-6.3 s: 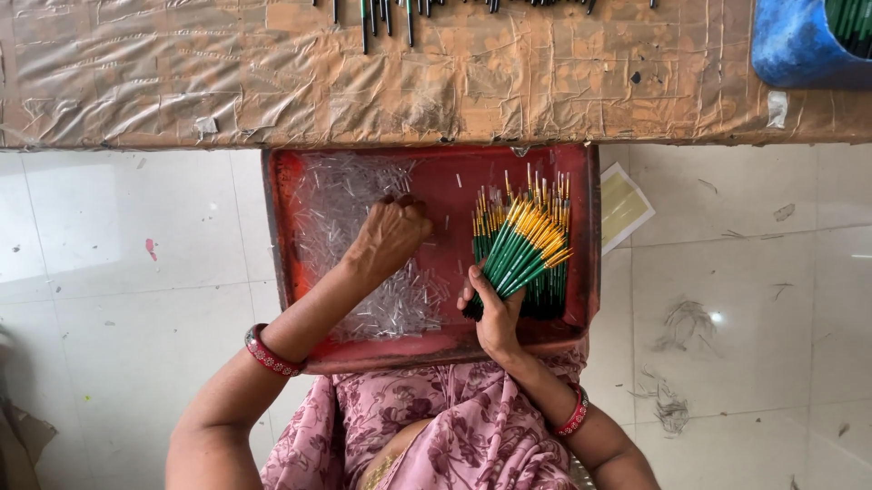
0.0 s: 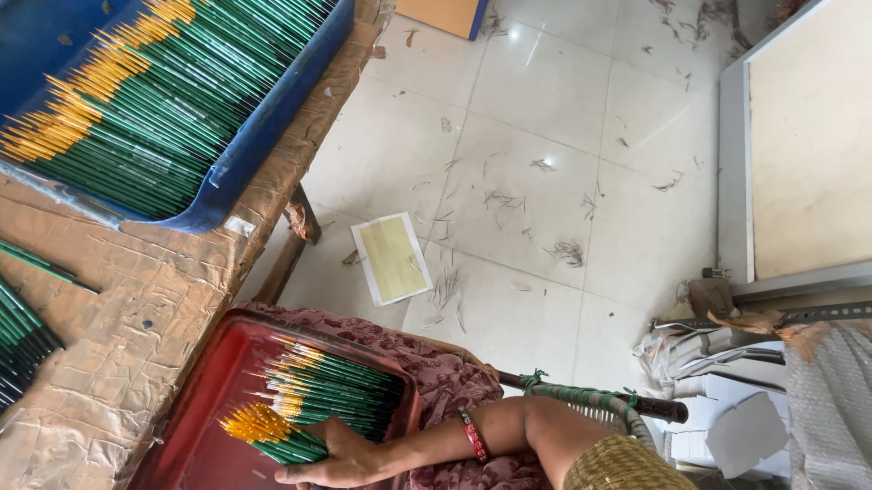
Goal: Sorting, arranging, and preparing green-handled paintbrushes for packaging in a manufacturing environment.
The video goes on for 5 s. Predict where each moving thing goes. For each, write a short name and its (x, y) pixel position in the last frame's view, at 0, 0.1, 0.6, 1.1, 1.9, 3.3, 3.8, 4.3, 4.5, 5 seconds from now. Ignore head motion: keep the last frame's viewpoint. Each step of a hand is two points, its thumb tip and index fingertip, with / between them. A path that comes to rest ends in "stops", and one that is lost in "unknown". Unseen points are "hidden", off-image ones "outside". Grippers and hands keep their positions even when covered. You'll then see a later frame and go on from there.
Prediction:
bunch of green paintbrushes with gold tips: (283, 440) (285, 440) (297, 400) (323, 400) (291, 444) (310, 411) (325, 420) (311, 441) (314, 415) (336, 406)
right hand: (283, 478)/(300, 477) (284, 476)/(298, 474) (292, 440)/(301, 445) (304, 445)/(301, 435) (288, 469)/(291, 457) (299, 441)/(316, 433) (315, 464)/(313, 456) (310, 457)/(317, 442) (303, 446)/(317, 432) (321, 451)/(316, 446)

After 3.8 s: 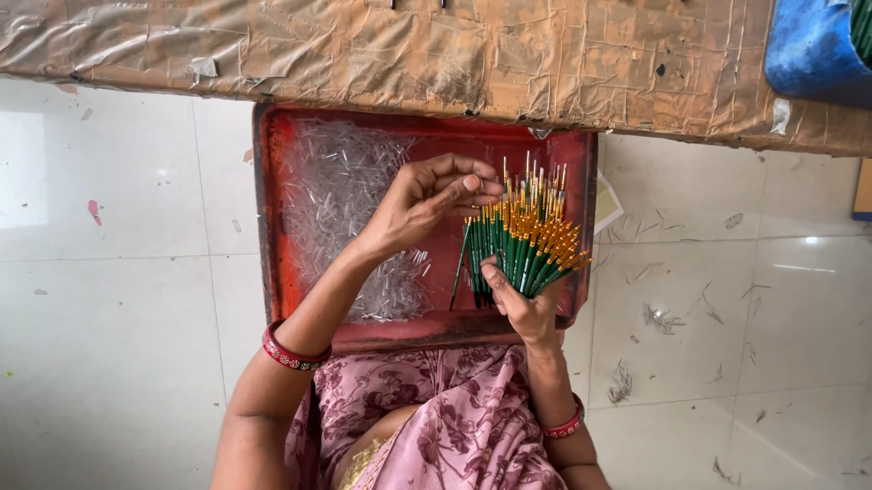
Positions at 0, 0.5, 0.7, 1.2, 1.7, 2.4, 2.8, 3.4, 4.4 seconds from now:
bunch of green paintbrushes with gold tips: (537, 263) (492, 253) (524, 247) (544, 265) (504, 257) (546, 258) (544, 267) (514, 253) (544, 259)
left hand: (469, 180)/(490, 172) (470, 191)/(472, 178) (458, 206)/(456, 185) (471, 186)/(489, 177) (472, 195)/(476, 185) (472, 186)/(490, 178) (475, 185)/(493, 180) (463, 194)/(460, 190) (469, 191)/(480, 179)
right hand: (489, 268)/(493, 263) (482, 258)/(489, 257) (494, 249)/(502, 255) (493, 266)/(494, 260) (483, 260)/(489, 258) (495, 261)/(499, 252) (493, 268)/(504, 256) (486, 251)/(495, 262) (488, 263)/(491, 259)

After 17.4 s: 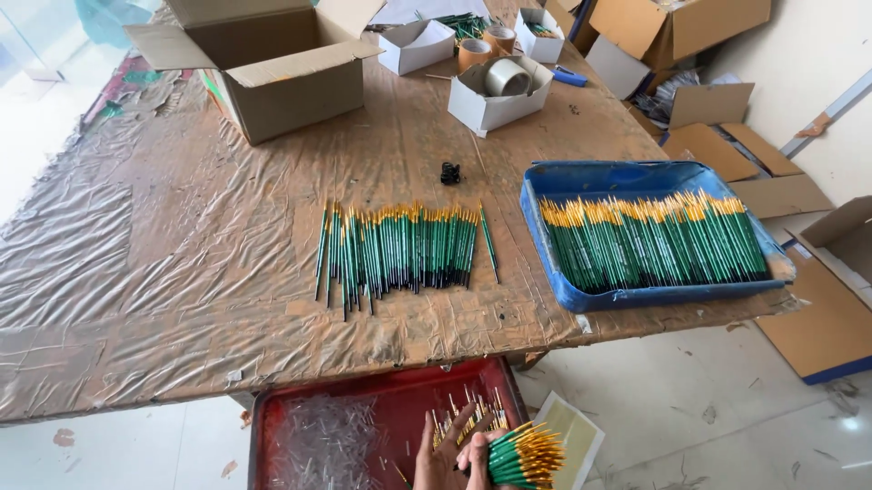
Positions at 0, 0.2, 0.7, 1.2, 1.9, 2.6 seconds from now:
bunch of green paintbrushes with gold tips: hidden (488, 460) outside outside outside outside
single green paintbrush: hidden (413, 476) (413, 476) (413, 476) outside outside
left hand: (427, 412)/(472, 404) (421, 413)/(477, 406) (433, 442)/(482, 447) (388, 439)/(390, 427) outside/(428, 482) (367, 459)/(369, 457)

